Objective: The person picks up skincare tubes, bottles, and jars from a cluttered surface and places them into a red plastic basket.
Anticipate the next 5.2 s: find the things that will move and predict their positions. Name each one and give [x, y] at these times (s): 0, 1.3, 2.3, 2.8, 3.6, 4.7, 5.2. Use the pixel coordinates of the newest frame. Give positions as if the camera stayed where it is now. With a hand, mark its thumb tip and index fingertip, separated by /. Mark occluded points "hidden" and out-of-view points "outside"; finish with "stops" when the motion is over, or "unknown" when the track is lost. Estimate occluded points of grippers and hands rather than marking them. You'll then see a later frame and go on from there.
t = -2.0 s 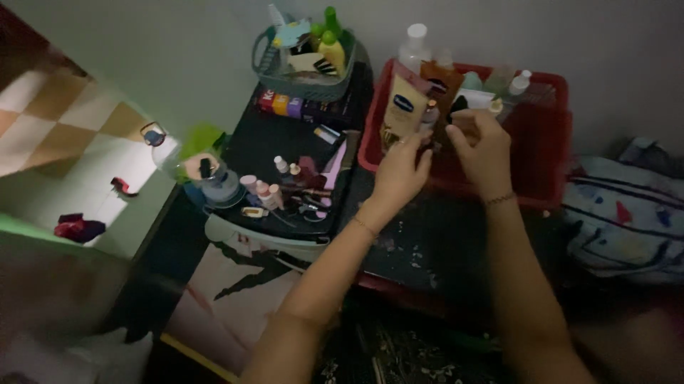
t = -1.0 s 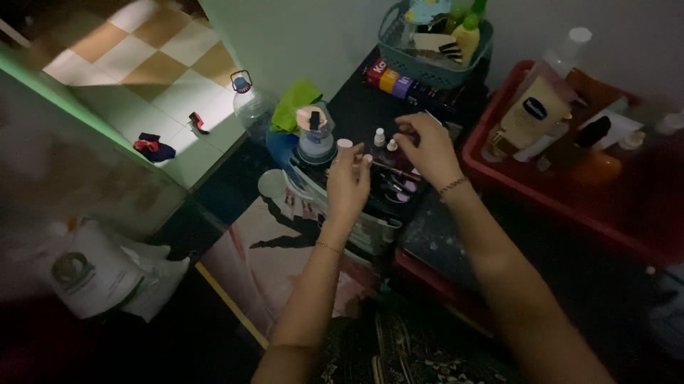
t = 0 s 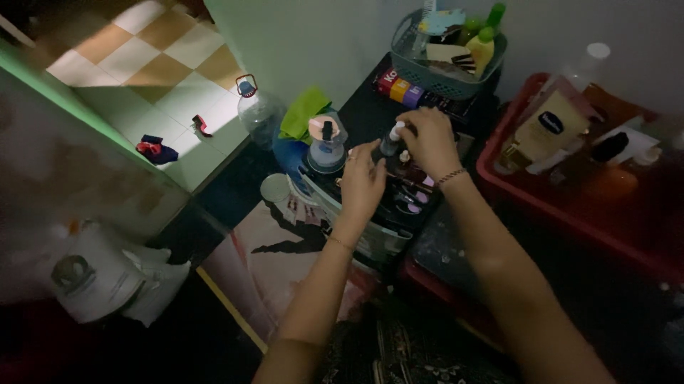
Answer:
small clear spray bottle with white cap: [392, 139] [574, 155] [542, 168] [530, 171] stops
maroon cosmetic bottle: [426, 161] [426, 161] [426, 161] [426, 161] [414, 161] [439, 150] [542, 146]
left hand: [383, 161]/[379, 142] [559, 168]/[560, 147] [529, 164]/[536, 162] [533, 165]/[533, 155] [412, 165]/[412, 152] [439, 153]/[438, 136] [535, 148]/[542, 131]
right hand: [400, 130]/[400, 122] [581, 147]/[596, 143] [547, 158]/[555, 157] [561, 151]/[571, 147] [430, 162]/[438, 143] [455, 148]/[460, 132] [558, 149]/[572, 128]

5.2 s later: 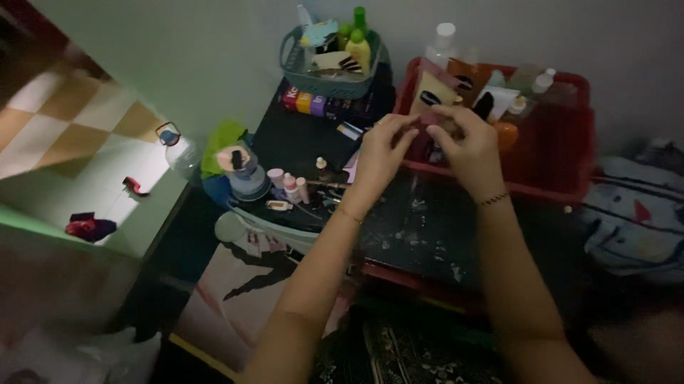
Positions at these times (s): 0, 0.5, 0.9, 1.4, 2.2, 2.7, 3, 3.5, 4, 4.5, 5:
maroon cosmetic bottle: [425, 128] [471, 138] [462, 145] [458, 147] [458, 148] hidden hidden hidden hidden hidden hidden
small amber dropper bottle: [322, 170] [322, 170] [322, 170] [322, 170] [322, 170] [322, 170] [322, 170] [322, 170] [327, 171] [330, 169] [356, 146]
left hand: [414, 132]/[415, 116] [464, 139]/[466, 129] [456, 144]/[458, 138] [451, 148]/[460, 138] [453, 150]/[460, 138] [426, 143]/[430, 133] [376, 148]/[380, 136] [311, 166]/[309, 154] [319, 177]/[314, 159] [321, 174]/[320, 158] [345, 153]/[344, 137]
right hand: [431, 129]/[437, 108] [479, 140]/[486, 122] [470, 148]/[474, 132] [466, 145]/[467, 133] [464, 145]/[466, 131] [452, 133]/[458, 121] [392, 142]/[393, 127] [331, 165]/[331, 149] [322, 172]/[318, 159] [327, 169]/[324, 160] [353, 148]/[354, 134]

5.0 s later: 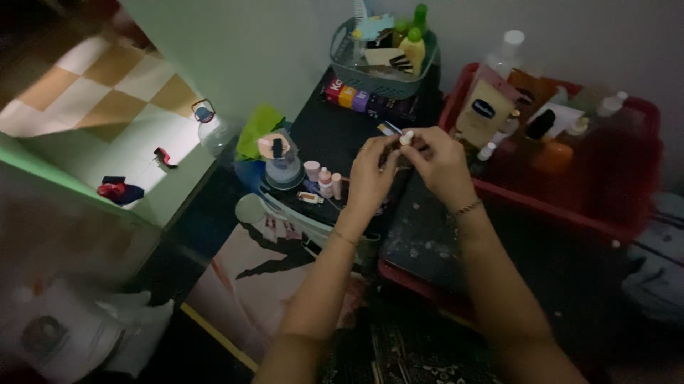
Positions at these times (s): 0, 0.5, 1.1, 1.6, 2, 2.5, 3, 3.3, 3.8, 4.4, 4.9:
small amber dropper bottle: [404, 146] [489, 146] [524, 163] [509, 170] [506, 171] [509, 168] stops
left hand: [396, 152]/[396, 135] [487, 150]/[489, 137] [528, 163]/[532, 155] [511, 168]/[516, 165] [509, 172]/[512, 168] [509, 173]/[512, 161] [441, 161]/[443, 146] [377, 166]/[377, 153] [311, 190]/[310, 179] [309, 193]/[305, 183] [311, 194]/[307, 185]
right hand: [404, 148]/[407, 133] [498, 146]/[505, 132] [537, 160]/[540, 154] [519, 164]/[524, 162] [515, 167]/[519, 162] [521, 164]/[524, 157] [450, 158]/[454, 146] [390, 164]/[391, 151] [339, 180]/[340, 166] [319, 188]/[325, 178] [312, 187]/[319, 182]

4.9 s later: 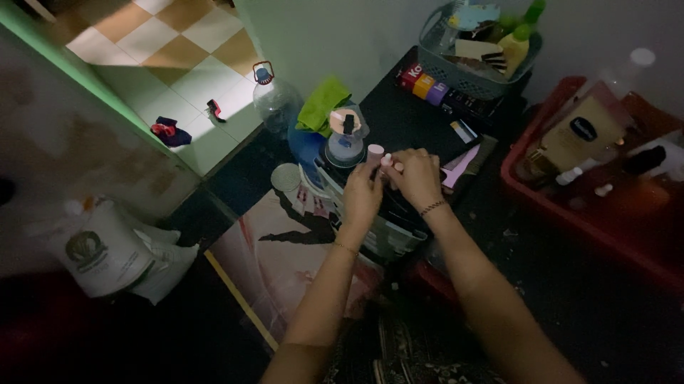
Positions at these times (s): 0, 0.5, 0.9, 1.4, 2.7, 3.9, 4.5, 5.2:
pink dropper bottle with white tip: [386, 165] [398, 152] [459, 141] [574, 159] [545, 165] hidden [529, 172] [529, 172]
left hand: [381, 172]/[379, 162] [393, 162]/[393, 150] [451, 154]/[457, 138] [563, 163]/[575, 150] [538, 166]/[536, 159] [499, 162]/[508, 150] [407, 156]/[410, 144] [369, 169]/[364, 150]
right hand: [383, 166]/[389, 162] [398, 155]/[404, 147] [460, 143]/[468, 133] [579, 159]/[593, 148] [547, 165]/[552, 163] [547, 145]/[556, 137] [443, 139]/[448, 126] [379, 156]/[387, 138]

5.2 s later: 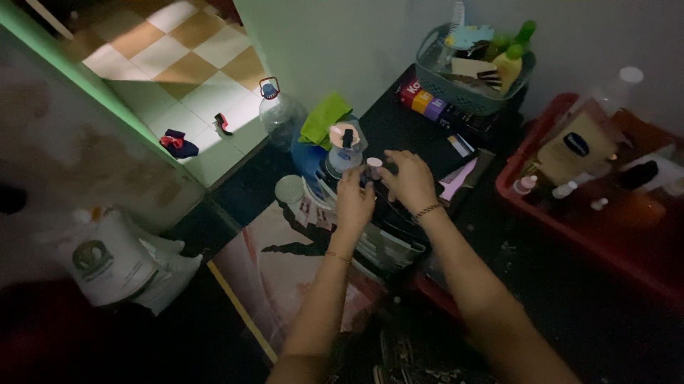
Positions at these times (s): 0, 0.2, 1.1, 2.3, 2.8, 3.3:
small jar with pale pink lid: [373, 169] [373, 170] [394, 161] [586, 171] [576, 194] [554, 199]
left hand: [370, 183]/[365, 165] [370, 184]/[365, 163] [394, 181]/[389, 155] [566, 186]/[589, 158] [557, 198]/[575, 183] [544, 204]/[551, 193]
right hand: [380, 171]/[388, 153] [377, 173]/[383, 156] [398, 162]/[398, 152] [594, 175]/[606, 163] [583, 197]/[589, 185] [561, 202]/[563, 193]

